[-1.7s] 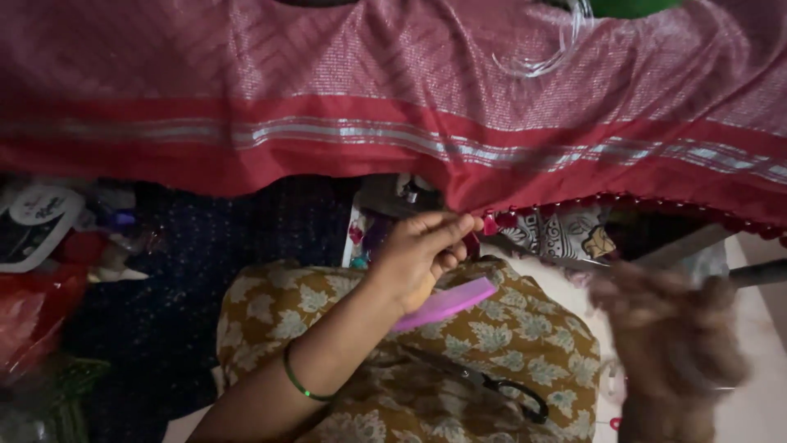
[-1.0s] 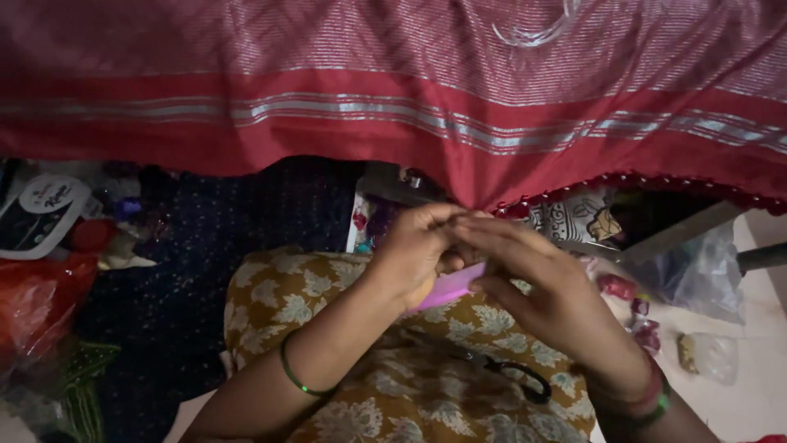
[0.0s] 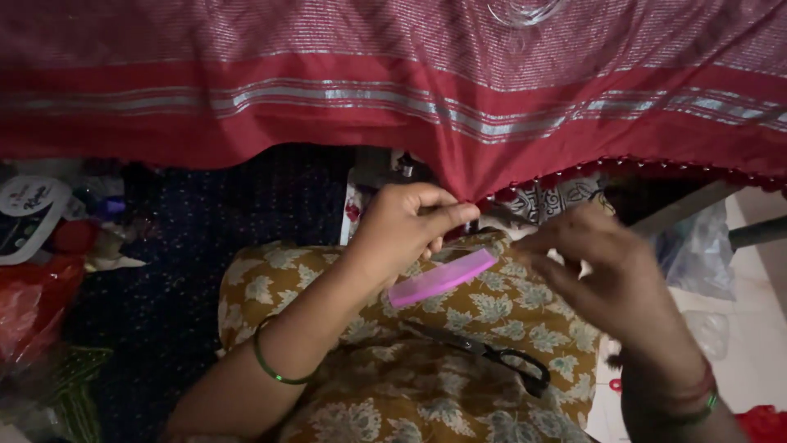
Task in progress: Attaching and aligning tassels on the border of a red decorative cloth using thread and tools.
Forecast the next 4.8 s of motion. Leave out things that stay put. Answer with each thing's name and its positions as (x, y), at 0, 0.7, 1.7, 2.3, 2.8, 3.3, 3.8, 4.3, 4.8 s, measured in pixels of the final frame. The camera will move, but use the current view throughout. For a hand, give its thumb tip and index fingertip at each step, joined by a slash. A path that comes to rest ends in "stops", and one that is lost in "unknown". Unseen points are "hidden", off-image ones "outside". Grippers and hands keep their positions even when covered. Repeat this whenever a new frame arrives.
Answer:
red cloth with silver stripes: (412, 74) (384, 58) (422, 62) (417, 56) (424, 62) (423, 59) (433, 65) (426, 65) (424, 66)
thin silver thread: (489, 230) hidden hidden hidden hidden (461, 202) (465, 205) (460, 195) (468, 197)
left hand: (471, 213)/(469, 217) (446, 201)/(450, 190) (448, 205)/(443, 195) (446, 207)/(447, 201) (447, 206)/(443, 198) (452, 205)/(453, 199) (447, 189)/(444, 191) (453, 201)/(444, 200) (454, 215)/(456, 207)
right hand: (525, 269)/(519, 242) (439, 181)/(428, 167) (488, 228)/(467, 204) (460, 221)/(456, 193) (452, 194)/(437, 174) (475, 198)/(483, 183) (480, 201)/(477, 204) (472, 200)/(473, 200) (488, 218)/(481, 206)

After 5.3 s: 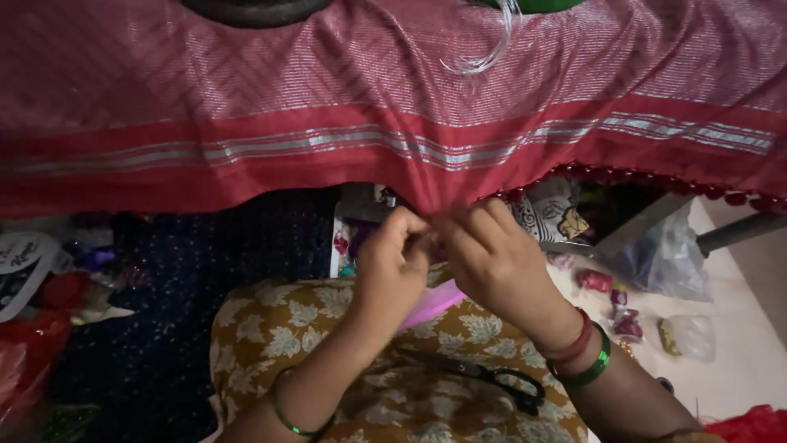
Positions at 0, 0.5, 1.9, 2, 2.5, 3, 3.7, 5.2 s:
red cloth with silver stripes: (401, 103) (406, 102) (402, 101) (403, 101) (399, 101) (402, 102) (412, 102) (418, 105)
black-handled scissors: (475, 373) (475, 373) (475, 373) (475, 373) (475, 373) (475, 373) (475, 373) (543, 409)
thin silver thread: hidden hidden hidden hidden (420, 207) (438, 212) (465, 219) (433, 202)
left hand: (431, 236)/(428, 230) (431, 256)/(435, 247) (442, 225)/(439, 229) (454, 230)/(450, 229) (431, 225)/(431, 223) (445, 229)/(436, 224) (437, 218)/(429, 220) (430, 220)/(425, 220)
right hand: (455, 244)/(437, 220) (468, 219)/(466, 210) (478, 227)/(468, 213) (473, 240)/(461, 223) (452, 228)/(454, 187) (474, 228)/(468, 214) (488, 226)/(492, 226) outside/(558, 421)

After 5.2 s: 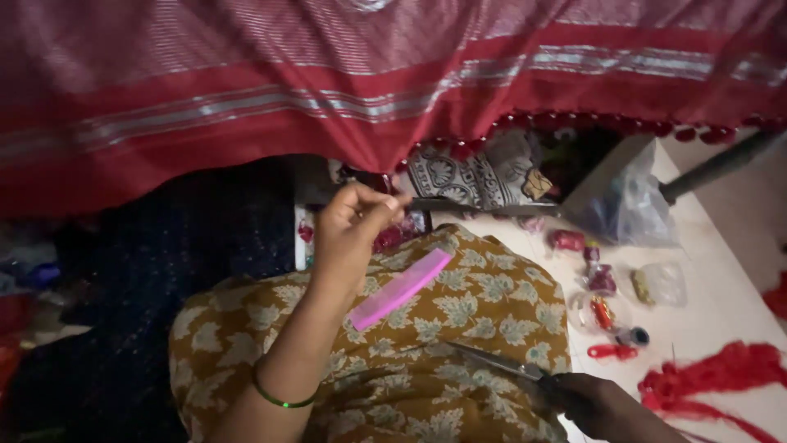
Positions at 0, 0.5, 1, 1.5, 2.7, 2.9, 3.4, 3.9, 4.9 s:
red cloth with silver stripes: (357, 80) (328, 68) (331, 70) (333, 64) (331, 74) (331, 74) (338, 76) (367, 111) (367, 111)
black-handled scissors: (529, 372) (490, 267) (528, 259) (505, 209) (494, 363) (464, 353) stops
short crimson thread bundle: hidden hidden hidden (386, 188) (369, 229) (384, 222) (453, 237) (521, 253) (456, 312)
left hand: (389, 203)/(383, 204) (367, 203)/(361, 207) (385, 170)/(383, 163) (387, 194)/(388, 189) (353, 212)/(369, 209) (366, 207)/(383, 202) (397, 175)/(400, 191) (411, 201)/(413, 182) (428, 307)/(432, 290)
right hand: (568, 407)/(545, 380) (538, 329)/(536, 317) (549, 322)/(548, 302) (533, 261)/(540, 227) (485, 354)/(462, 344) (420, 264)/(404, 252) (446, 210)/(460, 186) (549, 253)/(551, 245) (626, 349)/(631, 339)

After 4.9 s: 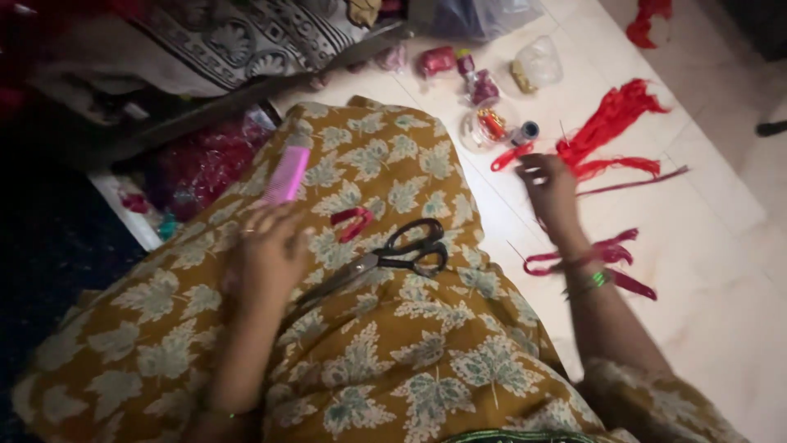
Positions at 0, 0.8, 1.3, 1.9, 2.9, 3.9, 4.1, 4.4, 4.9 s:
pink comb: (287, 182) (277, 193) (227, 236) (232, 216) (241, 203) (438, 143) (444, 135) (409, 149) (462, 120)
long crimson thread bundle with needle: (605, 249) (514, 206) (351, 136) (259, 168) hidden (378, 194) (374, 193) (366, 196) (373, 188)
left hand: (308, 235)/(304, 215) (268, 229)/(265, 215) (336, 216)/(340, 213) (267, 223)/(261, 188) (91, 256)/(92, 231) (308, 241)/(321, 243) (291, 237)/(303, 238) (289, 243)/(301, 241) (286, 247)/(298, 246)
right hand: (520, 172)/(522, 160) (543, 179)/(545, 167) outside outside (291, 209)/(271, 200) (463, 175)/(470, 165) (481, 166)/(488, 151) (459, 190)/(465, 167) (478, 167)/(480, 163)

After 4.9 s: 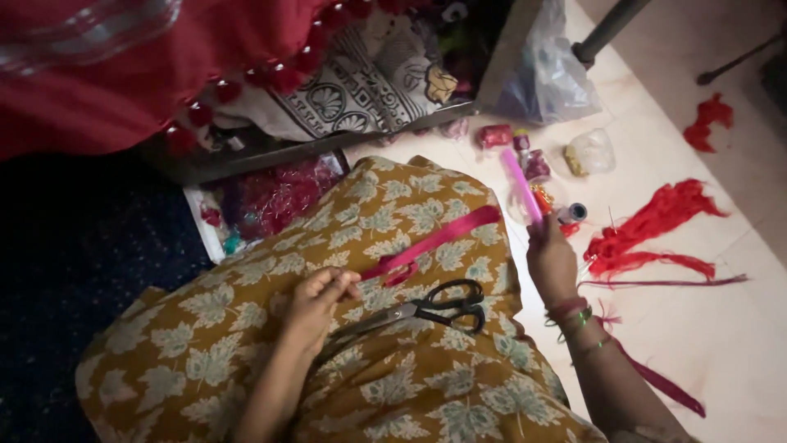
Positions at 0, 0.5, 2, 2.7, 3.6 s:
red cloth with silver stripes: (141, 64) (141, 64) (127, 47) (63, 62) (51, 96)
pink comb: (523, 191) (489, 213) (422, 268) stops
long crimson thread bundle with needle: (433, 240) (266, 270) (322, 207) hidden hidden
left hand: (345, 280)/(355, 281) (194, 274)/(197, 263) (236, 188)/(235, 185) (250, 222)/(251, 200) (290, 198)/(308, 209)
right hand: (533, 235)/(535, 232) (528, 240)/(518, 229) (336, 183)/(331, 188) (326, 195)/(307, 205) (279, 206)/(266, 170)

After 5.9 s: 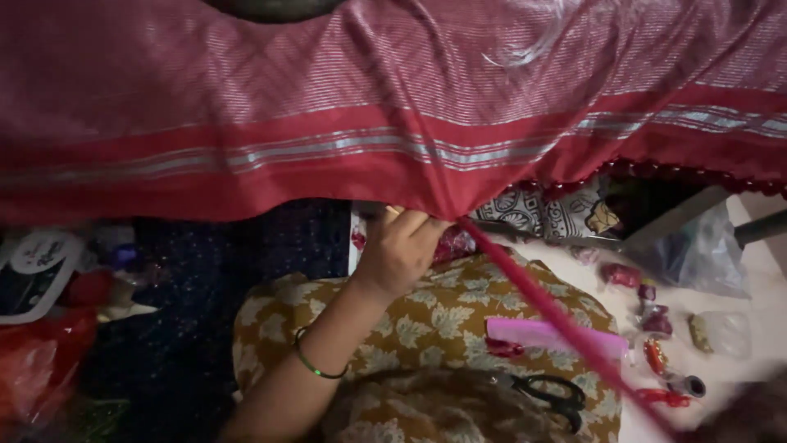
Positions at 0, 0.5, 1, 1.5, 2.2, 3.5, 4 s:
red cloth with silver stripes: (406, 111) (388, 101) (398, 113) (417, 164) (403, 112) (405, 96) (405, 104)
pink comb: (557, 338) (557, 338) (557, 338) (536, 327) (568, 261) (540, 262) (540, 292)
long crimson thread bundle with needle: (553, 314) (435, 255) (437, 236) (440, 237) (446, 238) (445, 240) (443, 246)
left hand: (441, 221)/(453, 204) (438, 215)/(453, 220) (432, 199)/(438, 209) (449, 202)/(451, 207) (452, 201)/(457, 206) (454, 201)/(458, 213) (448, 203)/(451, 213)
right hand: (671, 429)/(644, 437) (476, 282)/(466, 259) (453, 202)/(440, 208) (547, 338)/(538, 307) (517, 258)/(497, 257) (505, 265)/(487, 274) (495, 311)/(494, 317)

